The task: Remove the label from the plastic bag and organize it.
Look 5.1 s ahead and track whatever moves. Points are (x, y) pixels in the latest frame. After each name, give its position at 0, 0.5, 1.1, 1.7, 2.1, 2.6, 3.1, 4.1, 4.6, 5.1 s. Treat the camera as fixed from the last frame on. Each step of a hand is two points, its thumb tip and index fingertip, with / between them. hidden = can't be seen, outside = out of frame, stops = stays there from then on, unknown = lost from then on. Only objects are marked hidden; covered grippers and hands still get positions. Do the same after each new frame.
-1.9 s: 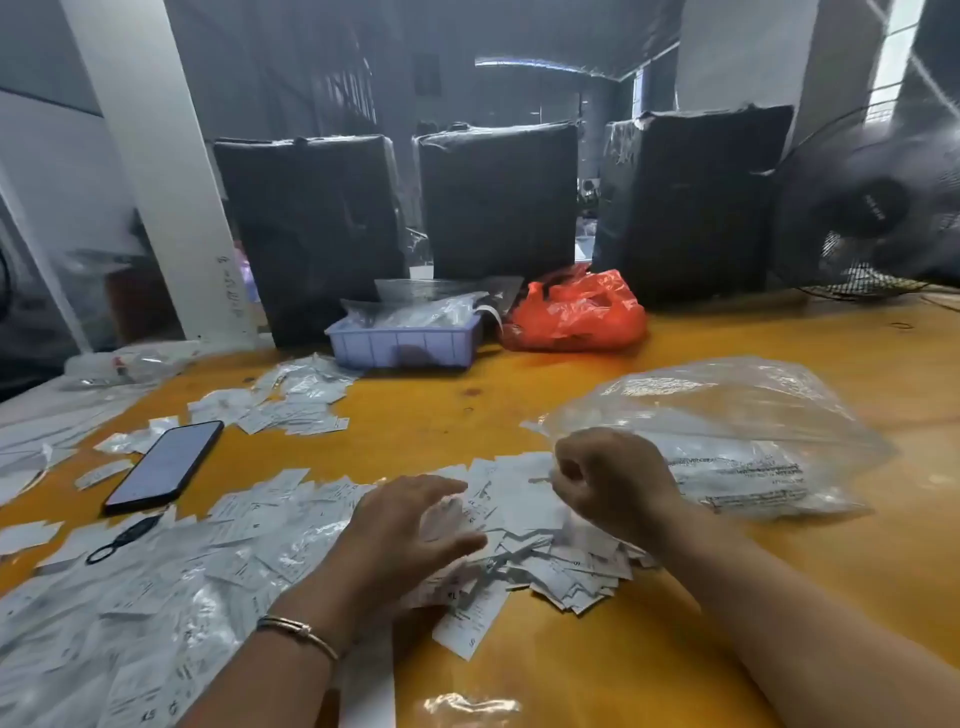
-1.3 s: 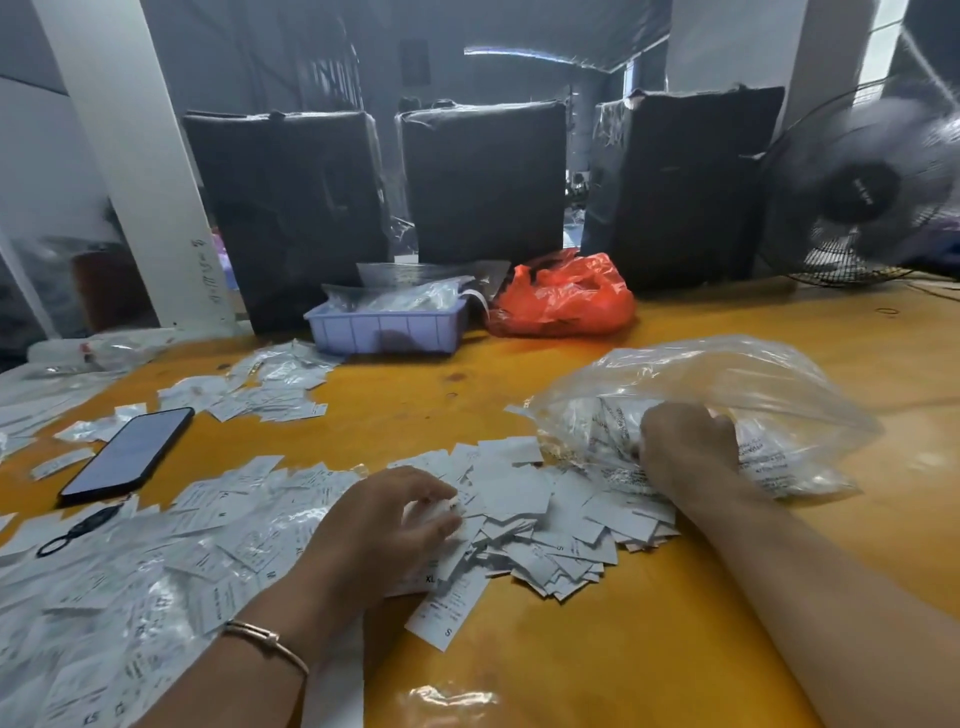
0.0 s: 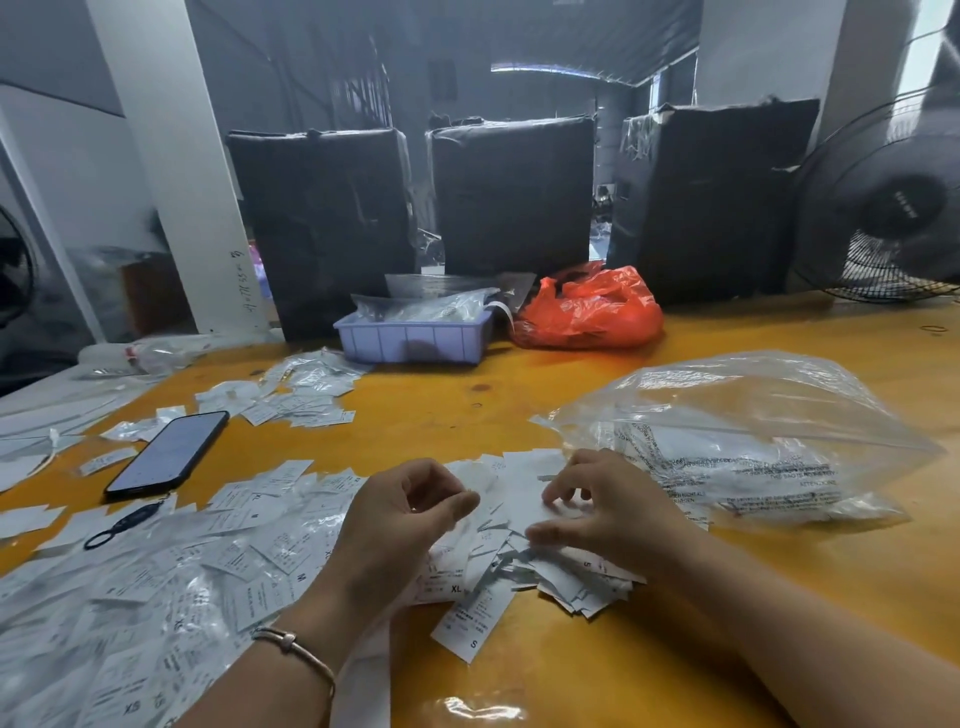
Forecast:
white paper size label: hidden (521, 504) (549, 460) (532, 449) (532, 452) (537, 442) (527, 455) (514, 478) (515, 514) (498, 521)
small clear plastic sleeve: (477, 525) (475, 535) (473, 540) (477, 539) (480, 544) (487, 547) (490, 553) (491, 555) (495, 551) (490, 538)
left hand: (479, 496)/(465, 509) (481, 504)/(472, 509) (489, 509)/(471, 513) (490, 512)/(474, 510) (498, 518)/(484, 510) (499, 512)/(487, 510) (496, 521)/(498, 523) (503, 521)/(497, 518) (499, 528)/(499, 530) (504, 522)/(498, 519)
right hand: (521, 530)/(536, 499) (520, 528)/(536, 504) (561, 477)/(551, 485) (550, 448)/(544, 461) (538, 457)/(538, 459) (545, 460)/(516, 450) (529, 480)/(512, 472) (529, 463)/(530, 472) (524, 499)/(522, 498) (519, 495)/(508, 487)

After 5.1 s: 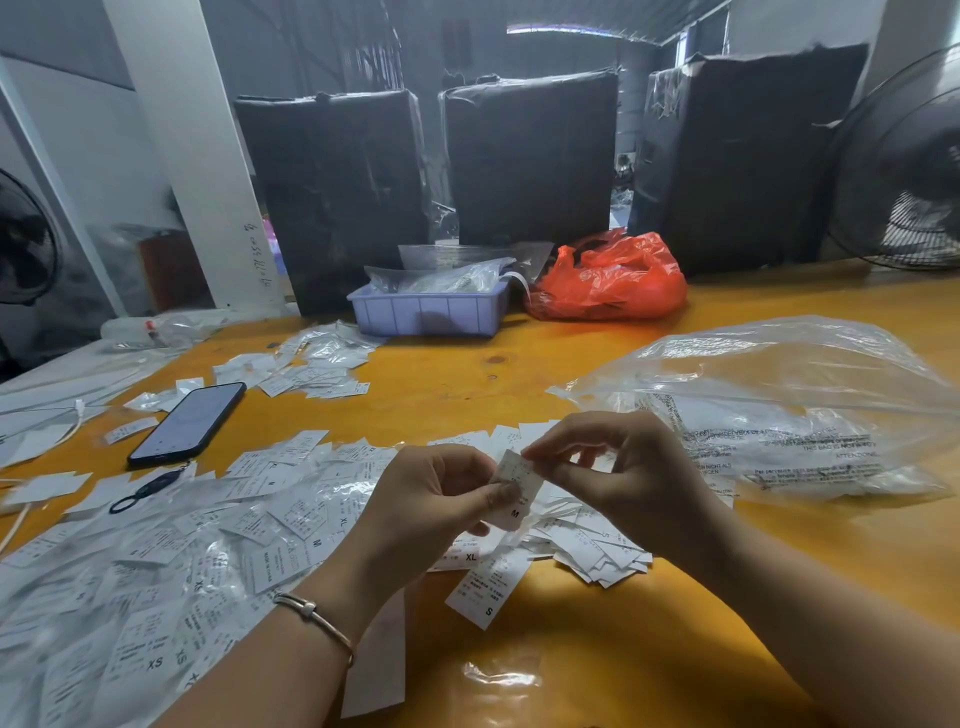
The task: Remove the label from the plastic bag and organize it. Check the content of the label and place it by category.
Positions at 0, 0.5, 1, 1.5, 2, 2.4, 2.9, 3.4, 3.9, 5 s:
white paper size label: (513, 491) (485, 505) (389, 526) hidden hidden hidden hidden hidden hidden hidden
white paper size label: hidden hidden (595, 483) (567, 449) (502, 479) (485, 481) (495, 497) (486, 481) (516, 496) (509, 490)
small clear plastic sleeve: (506, 507) (482, 511) (395, 532) hidden hidden hidden hidden hidden hidden hidden
small clear plastic sleeve: hidden hidden hidden hidden hidden hidden hidden (573, 441) (533, 487) (528, 488)
left hand: (520, 491)/(513, 489) (504, 476)/(502, 465) (355, 458)/(367, 479) (480, 458)/(481, 417) (510, 476)/(504, 478) (485, 500)/(481, 466) (496, 502)/(495, 496) (485, 476)/(500, 470) (516, 497)/(516, 494) (509, 490)/(510, 484)
right hand: (535, 465)/(524, 457) (563, 444)/(543, 439) (565, 493)/(560, 486) (590, 445)/(588, 450) (540, 479)/(547, 475) (712, 424)/(698, 413) (711, 398)/(698, 411) (590, 430)/(584, 412) (542, 500)/(542, 461) (541, 492)/(531, 452)

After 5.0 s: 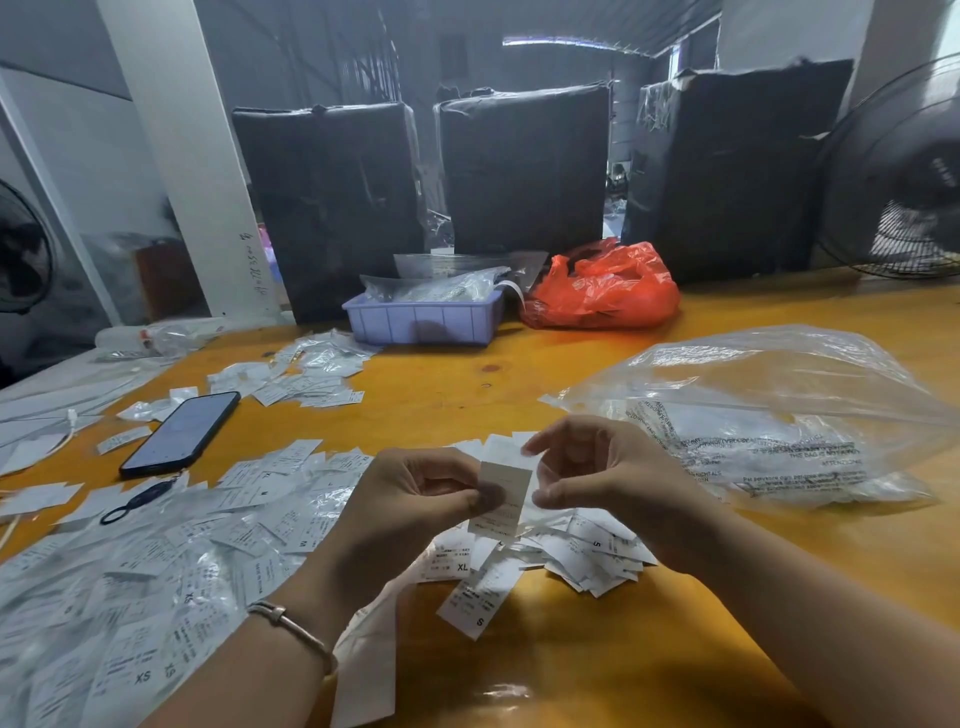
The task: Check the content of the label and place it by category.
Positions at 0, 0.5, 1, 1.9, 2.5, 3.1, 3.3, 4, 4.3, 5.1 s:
white paper size label: (499, 500) (511, 503) (503, 508) (565, 411) (543, 425) (541, 441) (549, 439) (531, 474) (522, 476) (445, 476)
small clear plastic sleeve: (519, 497) (516, 491) (503, 505) (495, 499) (498, 517) (497, 523) (496, 523) (498, 528) (497, 522) (442, 491)
left hand: (500, 499)/(501, 494) (513, 502)/(515, 492) (510, 491)/(511, 490) (487, 484)/(489, 482) (502, 489)/(501, 488) (509, 499)/(500, 493) (507, 497)/(502, 491) (510, 497)/(505, 497) (510, 497)/(508, 499) (456, 452)/(461, 422)
right hand: (531, 501)/(522, 461) (530, 485)/(537, 480) (505, 489)/(515, 482) (570, 422)/(592, 368) (553, 430)/(551, 395) (558, 439)/(551, 423) (565, 437)/(554, 421) (558, 466)/(540, 459) (535, 463)/(524, 434) (559, 462)/(546, 432)

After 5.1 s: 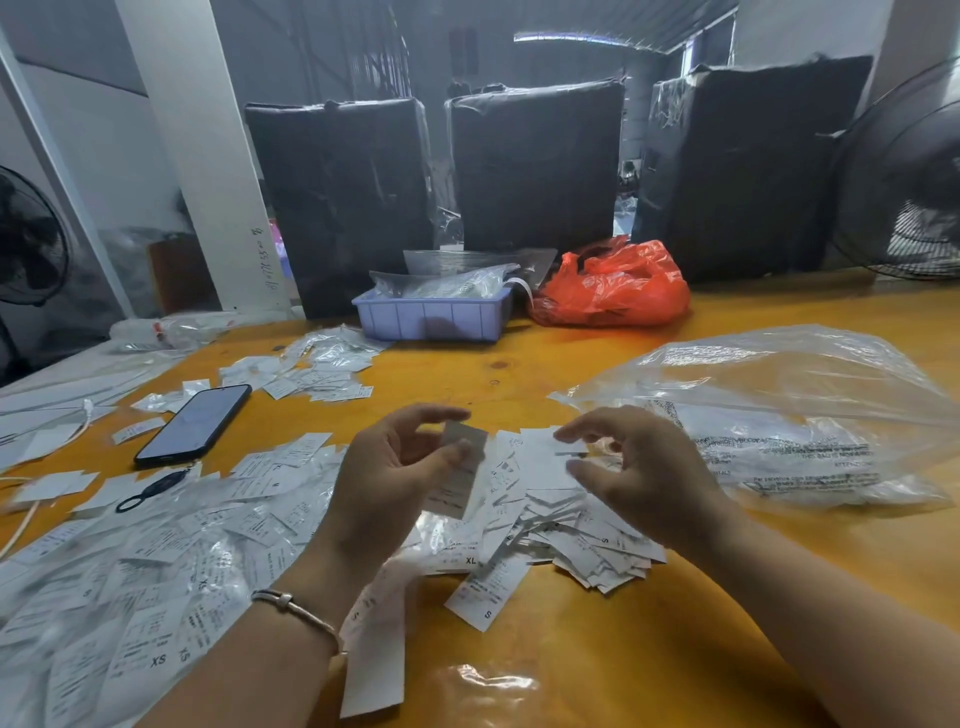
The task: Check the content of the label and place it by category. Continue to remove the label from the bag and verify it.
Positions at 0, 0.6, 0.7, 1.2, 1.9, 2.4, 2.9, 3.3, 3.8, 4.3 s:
white paper size label: hidden hidden hidden (549, 502) (526, 472) (500, 487) (506, 496) (506, 473) (516, 474) (574, 406)
small clear plastic sleeve: hidden hidden hidden hidden hidden hidden hidden (576, 454) (548, 479) (504, 502)
left hand: (465, 447)/(470, 417) (429, 464)/(442, 465) (456, 474)/(476, 464) (493, 491)/(512, 481) (524, 483)/(519, 474) (492, 493)/(494, 486) (489, 506)/(496, 493) (498, 486)/(495, 488) (508, 488)/(507, 485) (503, 478)/(503, 465)
right hand: (567, 458)/(555, 429) (551, 501)/(555, 495) (549, 500)/(559, 495) (565, 502)/(560, 501) (553, 464)/(539, 457) (693, 426)/(679, 433) (716, 424)/(710, 431) (596, 435)/(588, 448) (551, 450)/(533, 453) (585, 402)/(593, 404)

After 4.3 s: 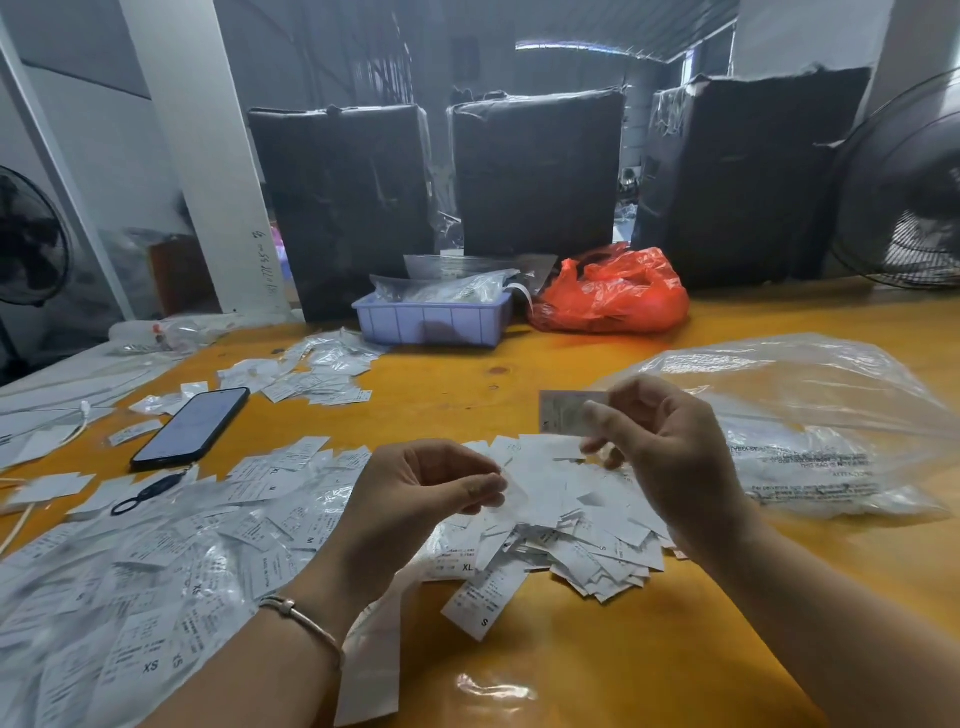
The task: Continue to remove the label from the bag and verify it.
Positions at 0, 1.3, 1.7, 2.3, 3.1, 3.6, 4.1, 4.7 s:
white paper size label: (573, 413) hidden (579, 387) (530, 454) (540, 457) (535, 457) (532, 465) (522, 491)
small clear plastic sleeve: (502, 509) (516, 484) (500, 514) (502, 533) stops
left hand: (501, 484)/(501, 471) (517, 466)/(515, 457) (514, 491)/(507, 498) (528, 516)/(520, 515) (532, 518)/(507, 514) (531, 517)/(508, 515) (529, 516)/(511, 513) (530, 507)/(517, 513)
right hand: (584, 409)/(592, 411) (533, 479)/(524, 482) (585, 407)/(595, 349) (541, 443)/(545, 448) (556, 451)/(557, 456) (559, 446)/(556, 449) (555, 451)/(547, 455) (530, 484)/(519, 465)

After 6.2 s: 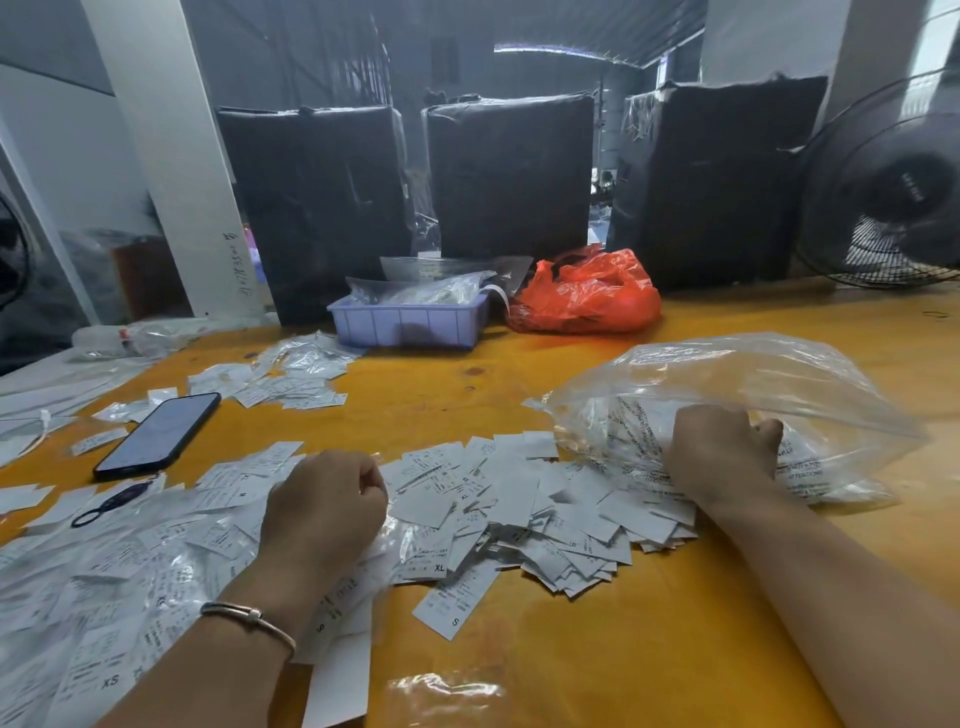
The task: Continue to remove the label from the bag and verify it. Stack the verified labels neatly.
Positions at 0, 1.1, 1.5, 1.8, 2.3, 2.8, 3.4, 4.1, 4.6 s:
white paper size label: hidden hidden hidden hidden (525, 474) (530, 451) (517, 434) (525, 430) (521, 440)
small clear plastic sleeve: hidden hidden (482, 499) (461, 516) (462, 525) (466, 522) stops
left hand: (363, 484)/(382, 500) (419, 476)/(446, 479) (497, 506)/(497, 457) (461, 487)/(461, 492) (459, 493)/(453, 489) (468, 485)/(466, 490) (487, 499)/(478, 500) stops
right hand: (690, 441)/(682, 438) (639, 403)/(628, 412) (490, 503)/(492, 472) (511, 515)/(500, 477) (534, 449)/(520, 465) (536, 451)/(537, 439) (515, 439)/(544, 428) (520, 431)/(547, 424) (519, 440)/(544, 437)

